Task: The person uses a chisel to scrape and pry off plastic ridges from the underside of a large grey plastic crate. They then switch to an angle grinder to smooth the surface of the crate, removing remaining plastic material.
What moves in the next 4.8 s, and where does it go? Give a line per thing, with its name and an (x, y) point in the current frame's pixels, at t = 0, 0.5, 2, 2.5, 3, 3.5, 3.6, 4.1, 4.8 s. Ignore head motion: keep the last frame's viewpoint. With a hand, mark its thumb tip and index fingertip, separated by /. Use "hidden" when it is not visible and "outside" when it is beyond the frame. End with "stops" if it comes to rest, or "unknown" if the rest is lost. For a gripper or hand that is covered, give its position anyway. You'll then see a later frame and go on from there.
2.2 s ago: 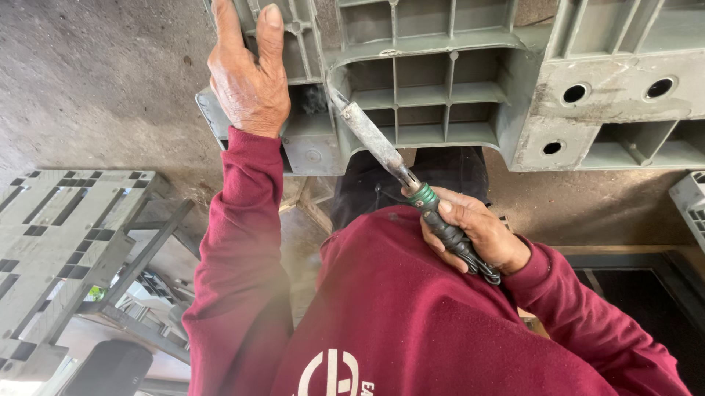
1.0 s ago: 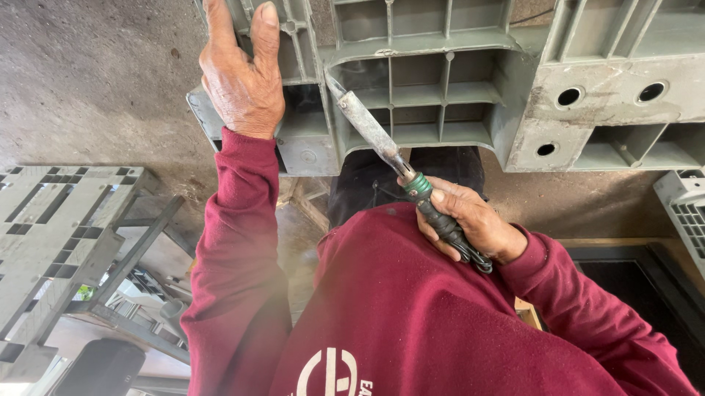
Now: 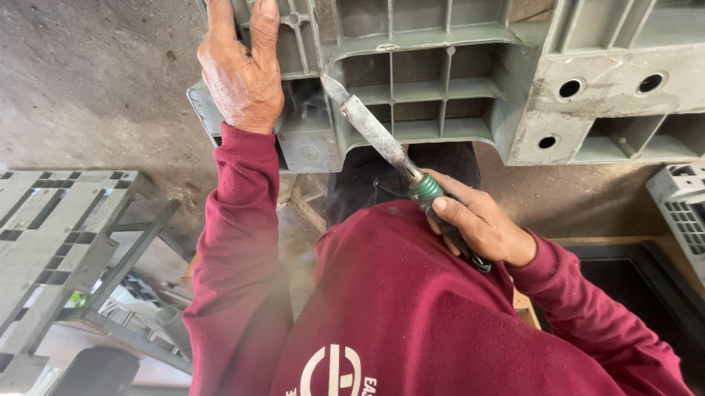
green-handled soldering iron: (411, 172) (423, 157) (313, 217) (277, 224) (245, 190) (252, 193) (248, 193) (230, 184) (230, 192)
left hand: outside (250, 11)/(241, 19) (245, 24)/(245, 50) (249, 19)/(250, 40) (251, 66)/(254, 21) (356, 32)/outside (356, 32)/outside (352, 35)/outside (353, 29)/outside
right hand: (440, 200)/(417, 172) (459, 201)/(449, 141) (311, 263)/(320, 228) (260, 279)/(284, 229) (216, 239)/(233, 194) (224, 234)/(227, 190) (219, 232)/(222, 187) (195, 215)/(185, 186) (194, 226)/(210, 178)

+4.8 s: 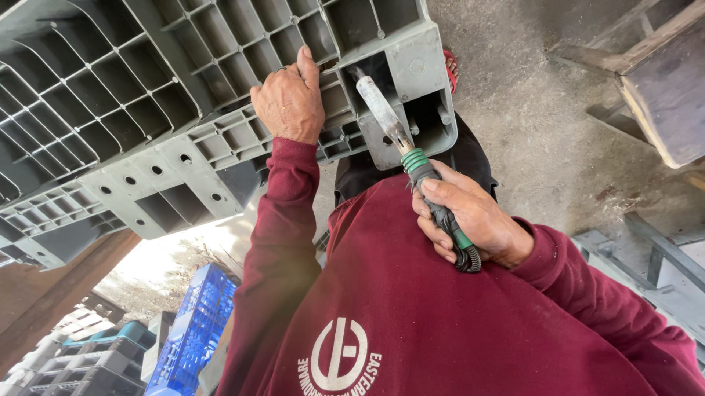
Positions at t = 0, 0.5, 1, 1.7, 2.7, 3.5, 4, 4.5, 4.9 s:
left hand: (306, 52)/(305, 89) (305, 51)/(306, 87) (306, 52)/(307, 90) (306, 51)/(305, 85) (306, 52)/(306, 89) (318, 15)/(352, 48) (317, 14)/(351, 57) (317, 16)/(351, 57) (322, 16)/(345, 51)
right hand: (428, 182)/(401, 164) (427, 183)/(412, 190) (429, 186)/(404, 176) (430, 191)/(404, 180) (435, 190)/(408, 182) (442, 194)/(434, 129) (428, 209)/(432, 147) (419, 210)/(422, 149) (421, 212)/(417, 148)

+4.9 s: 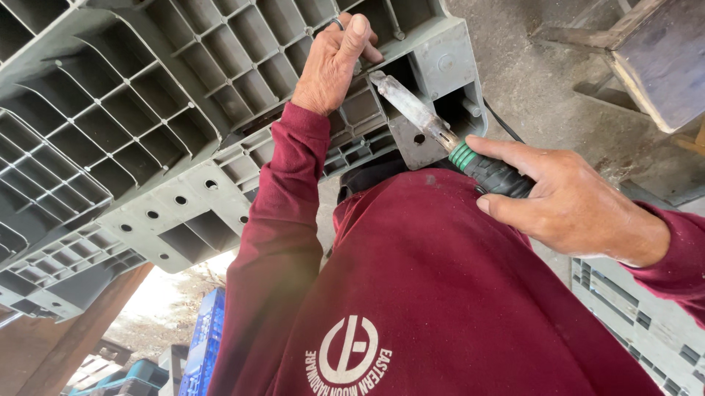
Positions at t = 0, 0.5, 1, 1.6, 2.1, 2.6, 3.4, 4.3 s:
green-handled soldering iron: (449, 142) (461, 134) (478, 87) (481, 65) (484, 115) (464, 127) (495, 119) (489, 121)
left hand: (358, 22)/(371, 56) (355, 23)/(375, 57) (330, 127)/(323, 119) (369, 128)/(379, 119) (330, 129)/(306, 124) (321, 96)/(312, 91) (369, 133)/(385, 132) (376, 130)/(384, 127)
right hand: (489, 206)/(473, 143) (498, 190)/(486, 131) (559, 113)/(511, 84) (586, 69)/(521, 51) (523, 145)/(491, 143) (495, 147)/(469, 149) (546, 157)/(515, 107) (540, 151)/(504, 109)

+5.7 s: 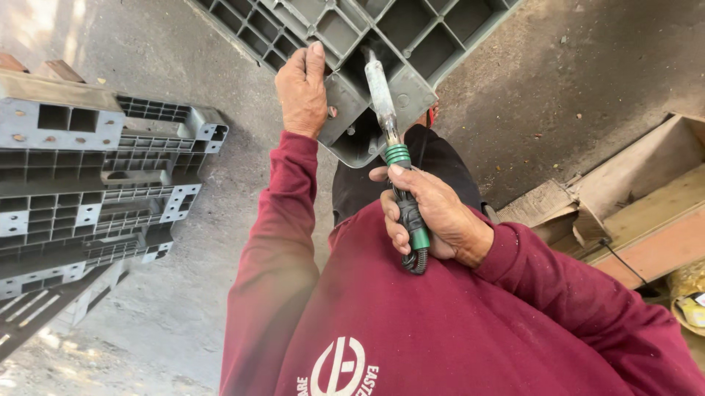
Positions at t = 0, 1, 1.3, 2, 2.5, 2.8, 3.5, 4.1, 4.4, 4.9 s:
green-handled soldering iron: (394, 142) (386, 150) (385, 149) (392, 143) (392, 144) (391, 146) (388, 152) (382, 153) (387, 151) (381, 163)
right hand: (397, 168)/(377, 178) (391, 176)/(375, 185) (389, 174)/(375, 187) (399, 167)/(383, 183) (399, 167)/(385, 183) (402, 173)/(387, 185) (393, 175)/(380, 192) (387, 175)/(373, 191) (396, 175)/(381, 191) (383, 188)/(371, 200)

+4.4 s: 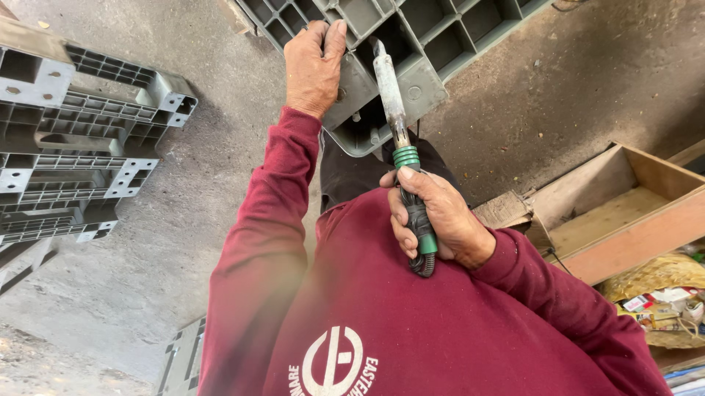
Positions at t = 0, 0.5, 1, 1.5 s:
green-handled soldering iron: (402, 142) (393, 154) (387, 152) (387, 151)
right hand: (410, 168)/(389, 183) (395, 180)/(377, 191) (388, 178)/(371, 192) (390, 175)/(372, 191)

